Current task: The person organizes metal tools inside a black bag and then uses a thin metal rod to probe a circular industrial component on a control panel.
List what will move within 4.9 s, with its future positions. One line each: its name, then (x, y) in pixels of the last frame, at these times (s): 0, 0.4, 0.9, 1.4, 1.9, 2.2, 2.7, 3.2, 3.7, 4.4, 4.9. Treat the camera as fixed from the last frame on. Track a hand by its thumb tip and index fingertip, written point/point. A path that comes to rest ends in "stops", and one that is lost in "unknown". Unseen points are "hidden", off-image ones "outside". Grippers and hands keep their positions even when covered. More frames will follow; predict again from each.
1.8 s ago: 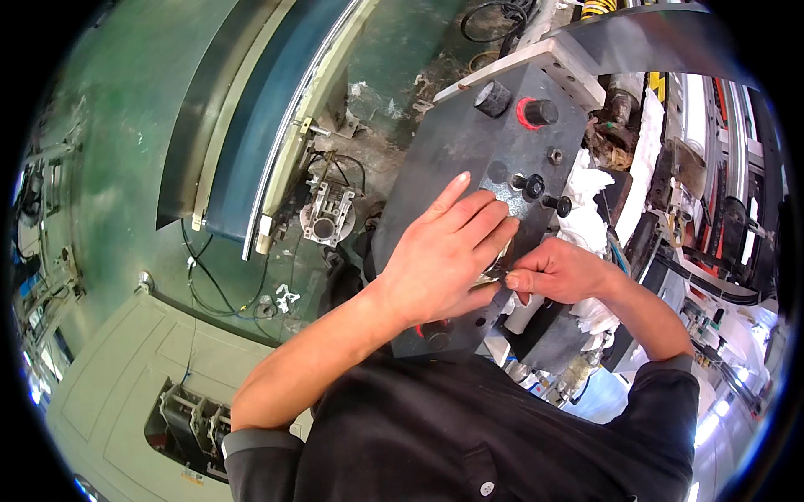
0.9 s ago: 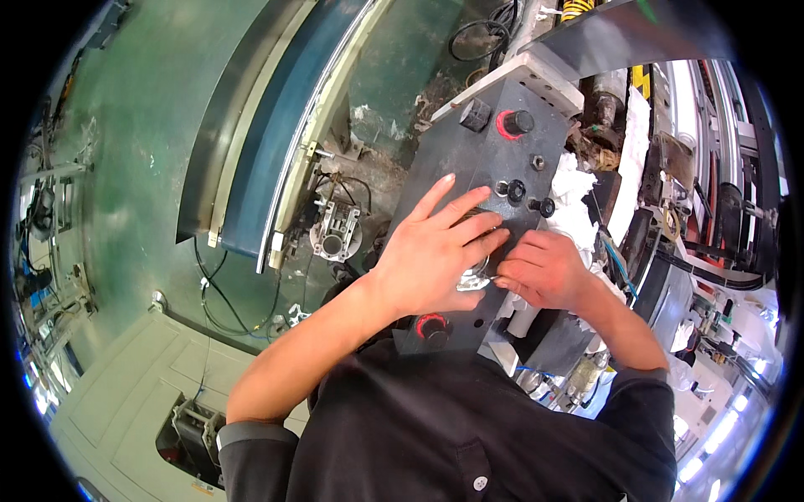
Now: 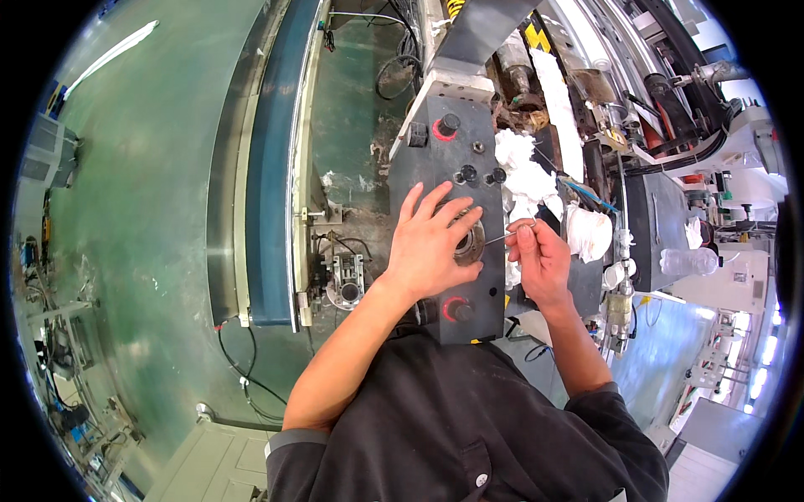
left hand: (474, 265)/(479, 212) (475, 264)/(479, 210) (488, 248)/(489, 239) (487, 250)/(489, 241) (483, 248)/(484, 239) (479, 253)/(478, 243) (475, 251)/(476, 242) (477, 252)/(474, 243) (479, 252)/(476, 243) (473, 270)/(479, 220) (472, 266)/(481, 223)
right hand: (521, 229)/(510, 232) (506, 245)/(501, 242) (513, 235)/(502, 233) (508, 224)/(506, 244) (512, 230)/(500, 232) (523, 235)/(495, 250) (512, 237)/(490, 247) (505, 239)/(489, 247) (501, 235)/(488, 255) (545, 215)/(507, 241) (539, 222)/(512, 254)

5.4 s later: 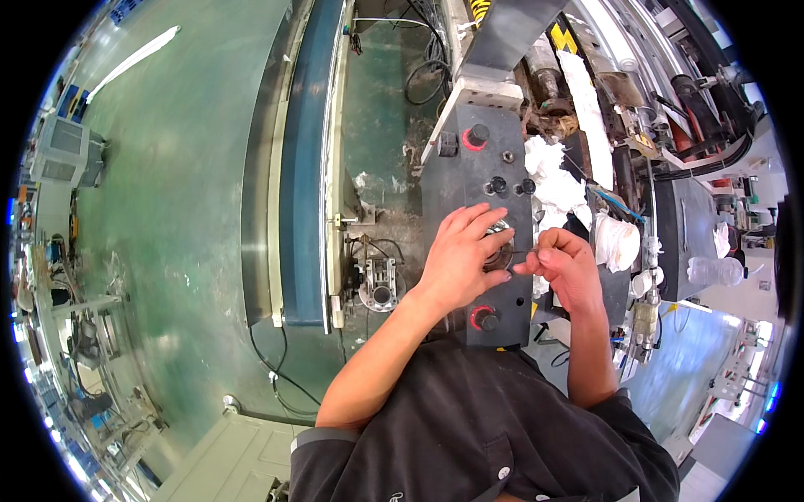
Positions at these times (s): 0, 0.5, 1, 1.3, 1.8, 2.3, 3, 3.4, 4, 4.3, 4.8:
thin metal rod (hex key): (521, 252) (529, 256) (521, 255) (522, 255) (533, 251) (568, 255) (503, 241) (505, 243) (514, 238) (565, 213) (566, 217)
left hand: (501, 276)/(509, 233) (503, 274)/(509, 233) (502, 275)/(510, 232) (503, 276)/(510, 232) (504, 275)/(511, 232) (504, 275)/(510, 225) (485, 277)/(477, 210) (489, 279)/(477, 215) (498, 276)/(472, 222) (499, 275)/(473, 222) (498, 272)/(492, 207)
right hand: (540, 243)/(538, 258) (555, 234)/(539, 271) (542, 241)/(546, 267) (530, 239)/(548, 264) (561, 228)/(528, 246) (557, 217)/(536, 224) (503, 248)/(520, 253) (505, 248)/(519, 255) (508, 241)/(523, 246) (566, 182)/(551, 221) (569, 192)/(551, 201)

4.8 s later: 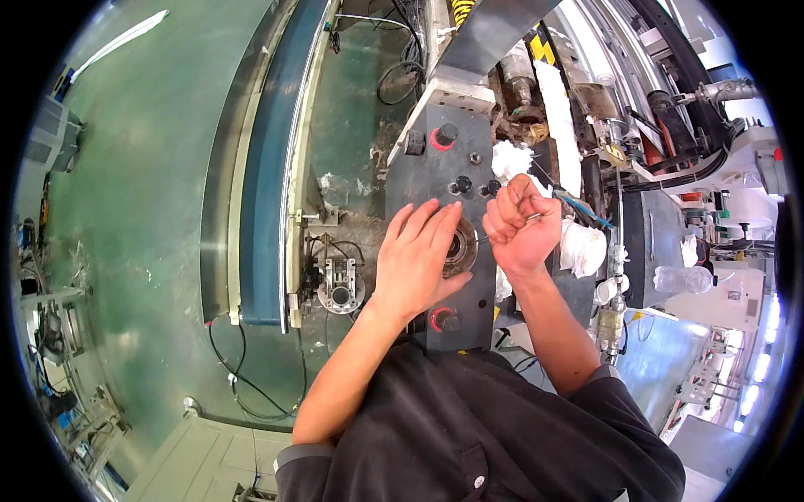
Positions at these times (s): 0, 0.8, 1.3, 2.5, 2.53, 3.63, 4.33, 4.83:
thin metal rod (hex key): (533, 218) (527, 219) (524, 225) (505, 226) (505, 224) (499, 234) (497, 237) (500, 225)
right hand: (537, 195)/(518, 203) (531, 198)/(513, 206) (529, 200)/(510, 210) (541, 197)/(506, 212) (543, 199)/(507, 210) (537, 207)/(507, 234) (529, 204)/(510, 236) (530, 206)/(502, 216)

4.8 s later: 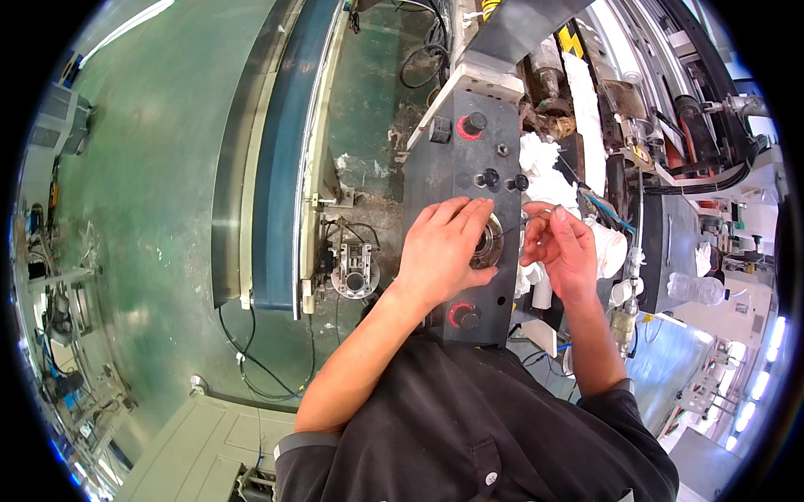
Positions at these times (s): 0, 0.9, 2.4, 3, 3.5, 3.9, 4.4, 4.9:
thin metal rod (hex key): (525, 222) (520, 235) (499, 219) stops
right hand: (558, 205)/(528, 213) (544, 208)/(535, 235) (493, 238)/(508, 235) stops

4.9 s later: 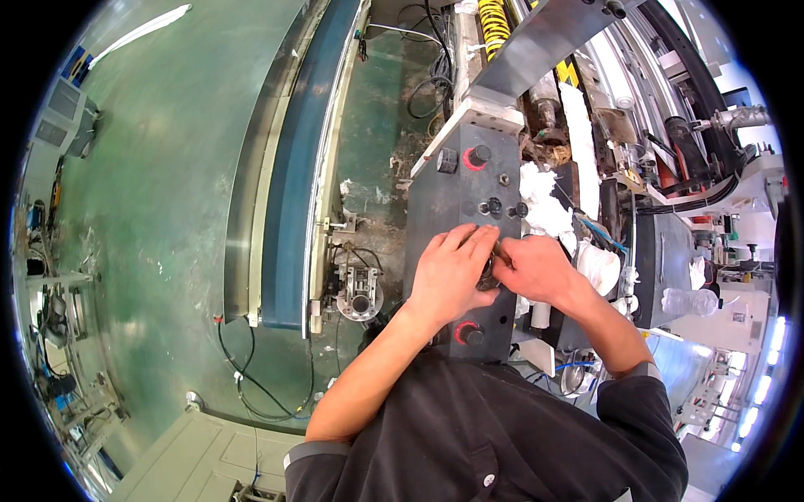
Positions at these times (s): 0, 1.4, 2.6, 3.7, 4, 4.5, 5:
thin metal rod (hex key): (500, 250) (498, 252) (497, 250) (528, 243) (535, 234) (549, 218) (564, 200)
right hand: (498, 262)/(510, 260) (498, 261)/(510, 259) (500, 265)/(513, 262) (516, 249)/(524, 248) (526, 210)/(528, 201) (499, 179)/(499, 172) (559, 182)/(538, 169)

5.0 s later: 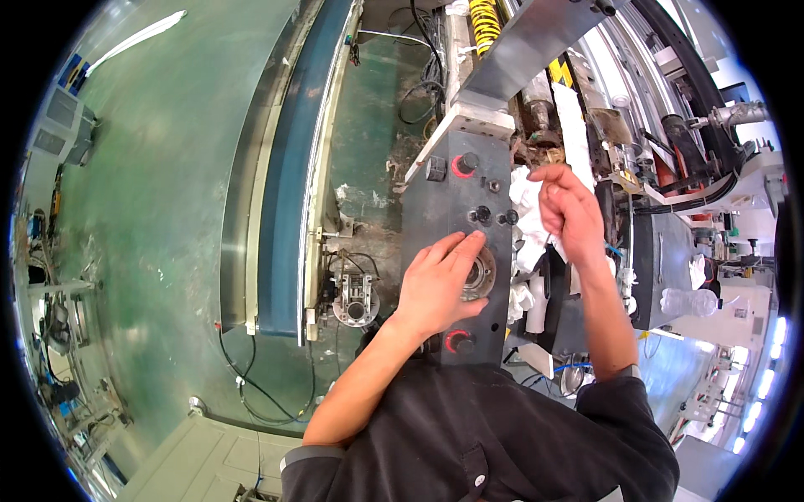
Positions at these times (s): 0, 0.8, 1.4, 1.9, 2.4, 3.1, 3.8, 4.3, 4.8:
thin metal rod (hex key): (553, 207) (498, 237) (483, 242) (486, 236) (488, 238) (491, 241) (492, 241) (494, 238) (494, 234)
right hand: (547, 189)/(526, 176) (515, 212)/(505, 207) (505, 218)/(488, 217) (505, 231)/(483, 233) (515, 220)/(487, 237) (512, 223)/(498, 242) (513, 214)/(503, 241) (522, 208)/(502, 236) (522, 205)/(497, 231)

